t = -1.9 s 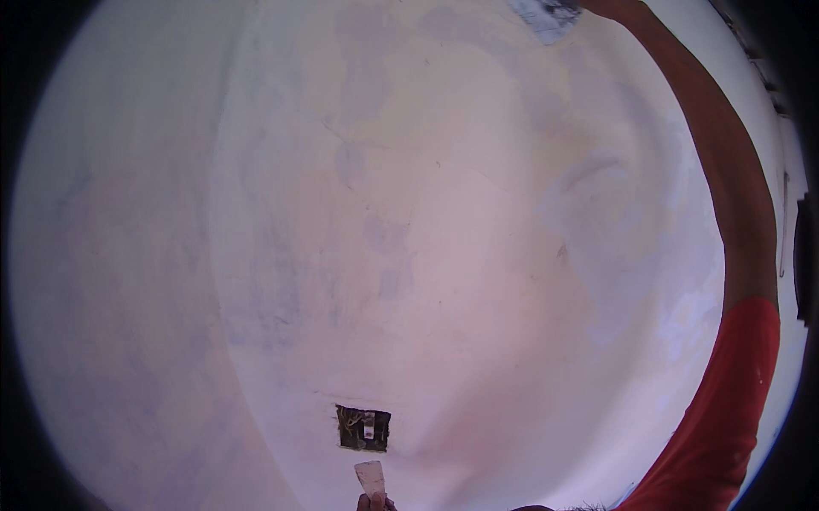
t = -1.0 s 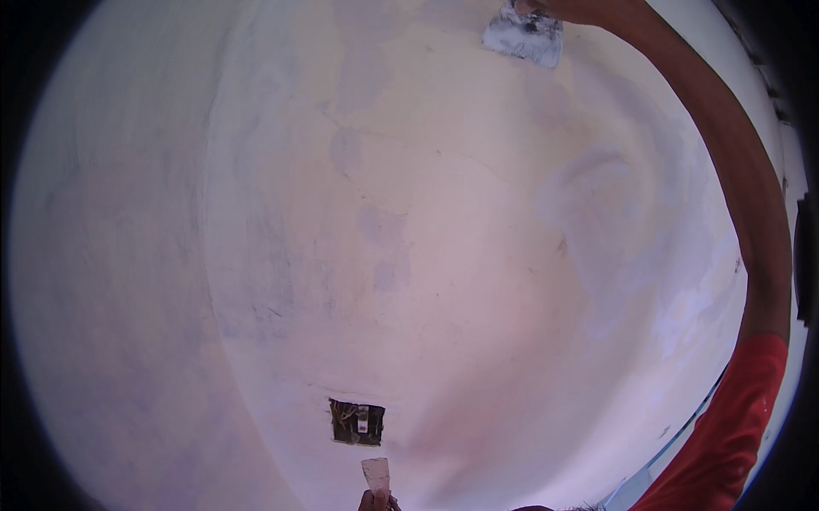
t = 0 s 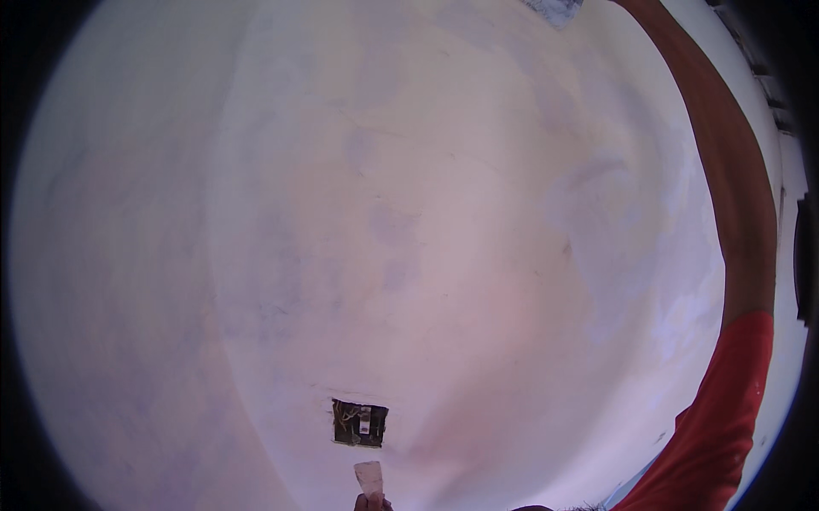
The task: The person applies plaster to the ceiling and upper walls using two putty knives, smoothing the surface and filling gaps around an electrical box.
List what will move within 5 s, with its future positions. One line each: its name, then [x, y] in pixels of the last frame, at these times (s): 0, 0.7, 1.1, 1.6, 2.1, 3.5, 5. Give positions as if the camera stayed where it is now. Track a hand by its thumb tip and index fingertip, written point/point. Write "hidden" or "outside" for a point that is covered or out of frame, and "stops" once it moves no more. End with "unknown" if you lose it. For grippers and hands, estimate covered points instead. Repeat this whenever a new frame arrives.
wide putty knife with dark handle: [555, 8] [497, 17] [544, 8] [549, 20] [587, 65] [588, 63] [534, 498]
narrow putty knife: [371, 483] [367, 482] [366, 483] [361, 485] [365, 483] [363, 489] [445, 508]
left hand: [378, 496]/[382, 501] [370, 496]/[378, 501] [376, 499]/[378, 503] [381, 504]/[378, 506] [373, 501]/[374, 505] [362, 507]/outside outside
right hand: outside outside outside outside [593, 53]/[593, 50] [600, 59]/[600, 53] [536, 500]/[520, 504]

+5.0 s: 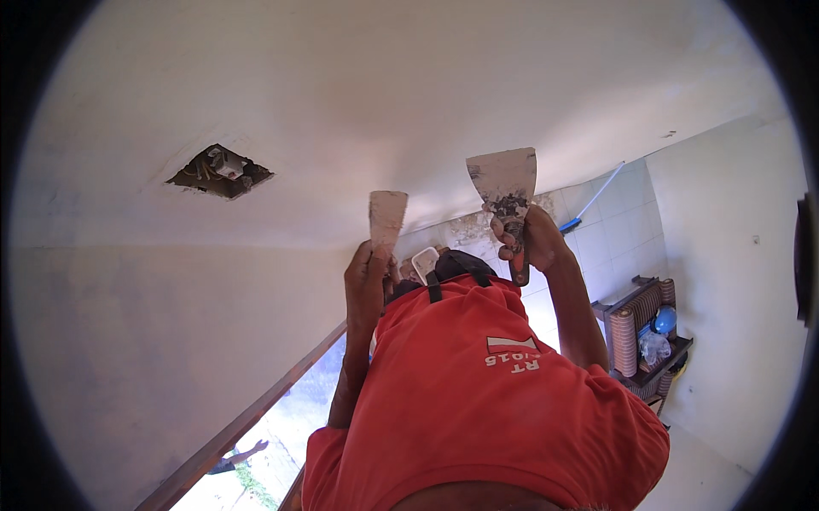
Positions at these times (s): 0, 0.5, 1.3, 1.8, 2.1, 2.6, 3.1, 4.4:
wide putty knife with dark handle: [508, 198] [503, 197] [503, 191] [493, 190] [479, 199] [457, 212] [461, 200] [458, 186]
narrow putty knife: [385, 227] [430, 232] [422, 218] [437, 212] [466, 194] [440, 187] [411, 146] [415, 207]
left hand: [380, 246]/[390, 259] [418, 251]/[429, 254] [407, 238]/[413, 246] [418, 230]/[424, 235] [436, 221]/[440, 227] [409, 213]/[419, 220] [405, 212]/[411, 186] [408, 252]/[403, 215]
right hand: [512, 202]/[490, 206] [506, 217]/[491, 220] [501, 211]/[498, 222] [494, 216]/[488, 206] [460, 232]/[453, 219] [473, 214]/[470, 203] [479, 203]/[459, 221] [477, 188]/[456, 211]

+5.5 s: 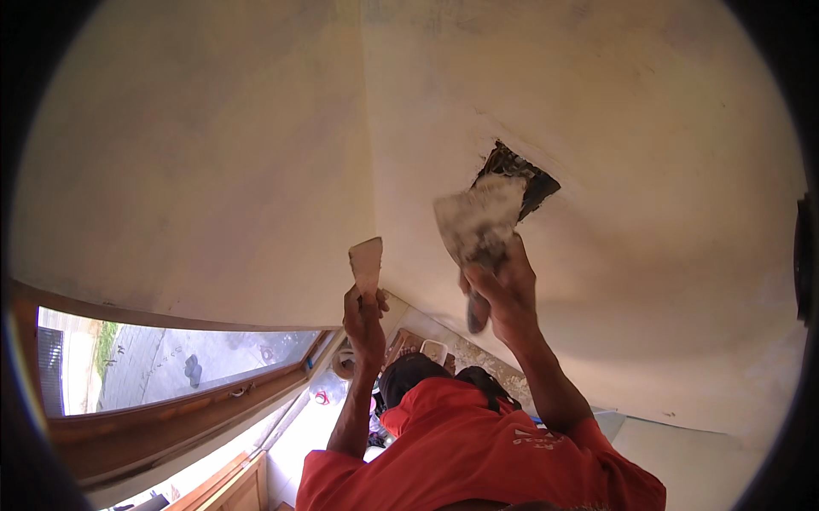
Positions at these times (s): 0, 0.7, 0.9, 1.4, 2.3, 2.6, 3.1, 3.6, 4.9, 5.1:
wide putty knife with dark handle: [481, 240] [435, 161] [424, 192] [449, 165] [448, 134] [429, 169] [427, 173] [443, 218] [529, 227] [553, 202]
narrow putty knife: [367, 273] [337, 314] [339, 320] [344, 318] [345, 317] [345, 317] [341, 322] [350, 314] [375, 306] [375, 306]
left hand: [368, 292]/[375, 290] [340, 332]/[347, 333] [341, 335]/[349, 337] [345, 335]/[354, 339] unknown
right hand: [474, 260]/[477, 240] [425, 170]/[413, 172] [420, 198]/[407, 201] [442, 176]/[422, 184] [437, 148]/[416, 155] [426, 173]/[407, 181] [422, 179]/[406, 188] [444, 235]/[434, 236] [523, 236]/[514, 230] [541, 222]/[530, 214]

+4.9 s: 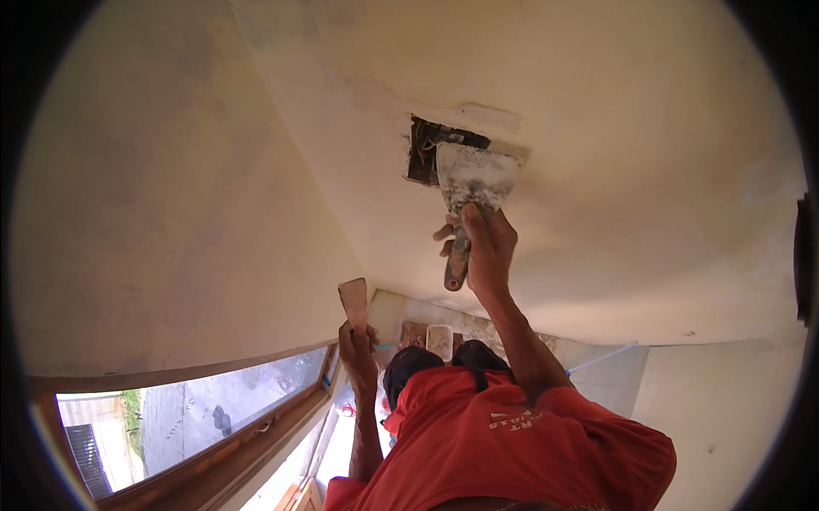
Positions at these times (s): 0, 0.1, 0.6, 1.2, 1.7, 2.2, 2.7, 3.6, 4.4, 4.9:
wide putty knife with dark handle: [473, 192] [489, 160] [477, 153] [457, 182] [449, 280] [459, 260] [446, 289] [434, 266] [465, 216] [415, 130]
narrow putty knife: [356, 309] [356, 309] [354, 309] [351, 307] [381, 288] [408, 293] [385, 265] [392, 267] [325, 290] [330, 293]
left hand: [359, 327]/[365, 327] [359, 327]/[365, 326] [356, 326]/[363, 327] [353, 326]/[361, 324] [366, 305]/[378, 307] [381, 314]/[391, 305] [375, 291]/[382, 277] [387, 283]/[390, 263] [327, 307]/[341, 305] [332, 310]/[344, 313]
right hand: [469, 202]/[461, 198] [480, 184]/[470, 178] [469, 177]/[460, 177] [453, 194]/[442, 198] [462, 282]/[459, 281] [469, 251]/[472, 264] [463, 293]/[449, 295] [450, 270]/[440, 280] [437, 281]/[414, 257] [407, 179]/[401, 198]

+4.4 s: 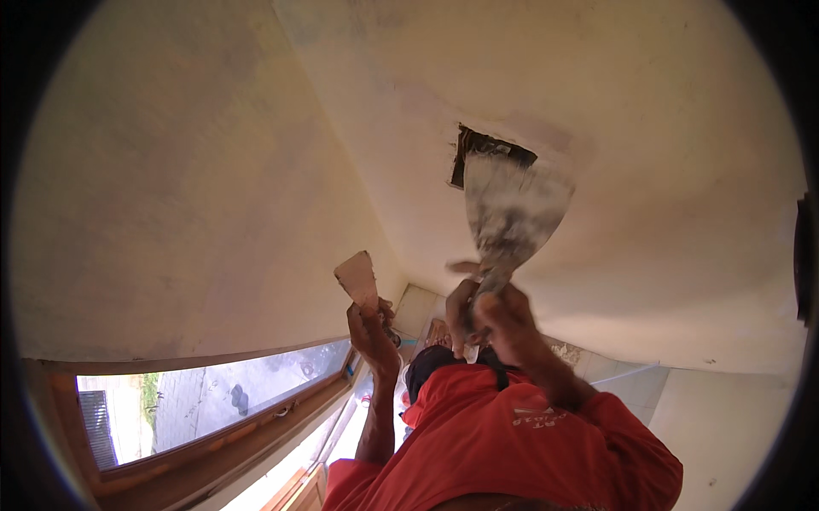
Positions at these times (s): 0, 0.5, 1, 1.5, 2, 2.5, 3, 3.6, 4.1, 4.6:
wide putty knife with dark handle: [509, 231] [464, 138] [472, 139] [456, 146] [443, 165] [447, 209] [435, 227] [433, 250] [510, 220] [493, 165]
narrow putty knife: [362, 287] [367, 290] [371, 289] [370, 292] [369, 298] [357, 268] [377, 277] [377, 250] [318, 261] [364, 277]
left hand: [363, 305]/[377, 303] [367, 307]/[379, 310] [370, 309]/[383, 312] [369, 311]/[382, 315] [367, 316]/[381, 319] [347, 288]/[361, 283] [355, 296]/[364, 283] [370, 271]/[373, 251] [324, 286]/[330, 272] [361, 295]/[371, 292]
right hand: [476, 294]/[456, 267] [453, 187]/[447, 205] [449, 195]/[443, 209] [436, 203]/[431, 216] [424, 212]/[417, 214] [479, 250]/[457, 252] [474, 245]/[477, 266] [474, 281]/[462, 306] [508, 265]/[493, 266] [470, 202]/[478, 206]

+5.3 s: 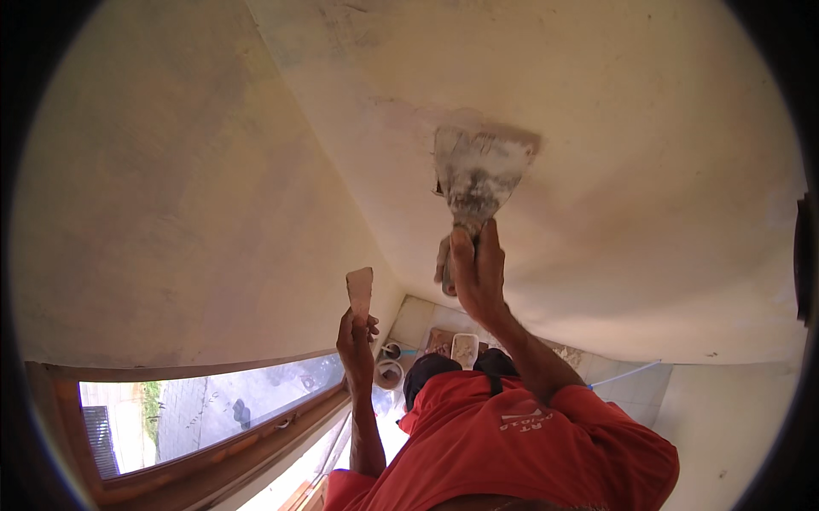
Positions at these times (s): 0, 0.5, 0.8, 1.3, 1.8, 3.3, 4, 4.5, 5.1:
wide putty knife with dark handle: [477, 187] [468, 172] [453, 203] [479, 203] [491, 183] [416, 148] [480, 153] outside outside
narrow putty knife: [360, 298] [363, 298] [364, 300] [366, 303] [366, 303] [367, 305] [373, 293] [299, 242] [312, 241]
left hand: [358, 317]/[367, 310] [360, 319]/[368, 314] [361, 318]/[371, 318] [362, 319]/[372, 319] [364, 322]/[371, 316] [365, 321]/[374, 318] [370, 312]/[375, 301] [293, 271]/[286, 257] [305, 267]/[302, 258]
right hand: [454, 235]/[459, 234] [444, 221]/[446, 218] [437, 241]/[438, 235] [462, 244]/[462, 241] [466, 226]/[464, 220] [396, 187]/[403, 184] [514, 223]/[524, 96] outside outside

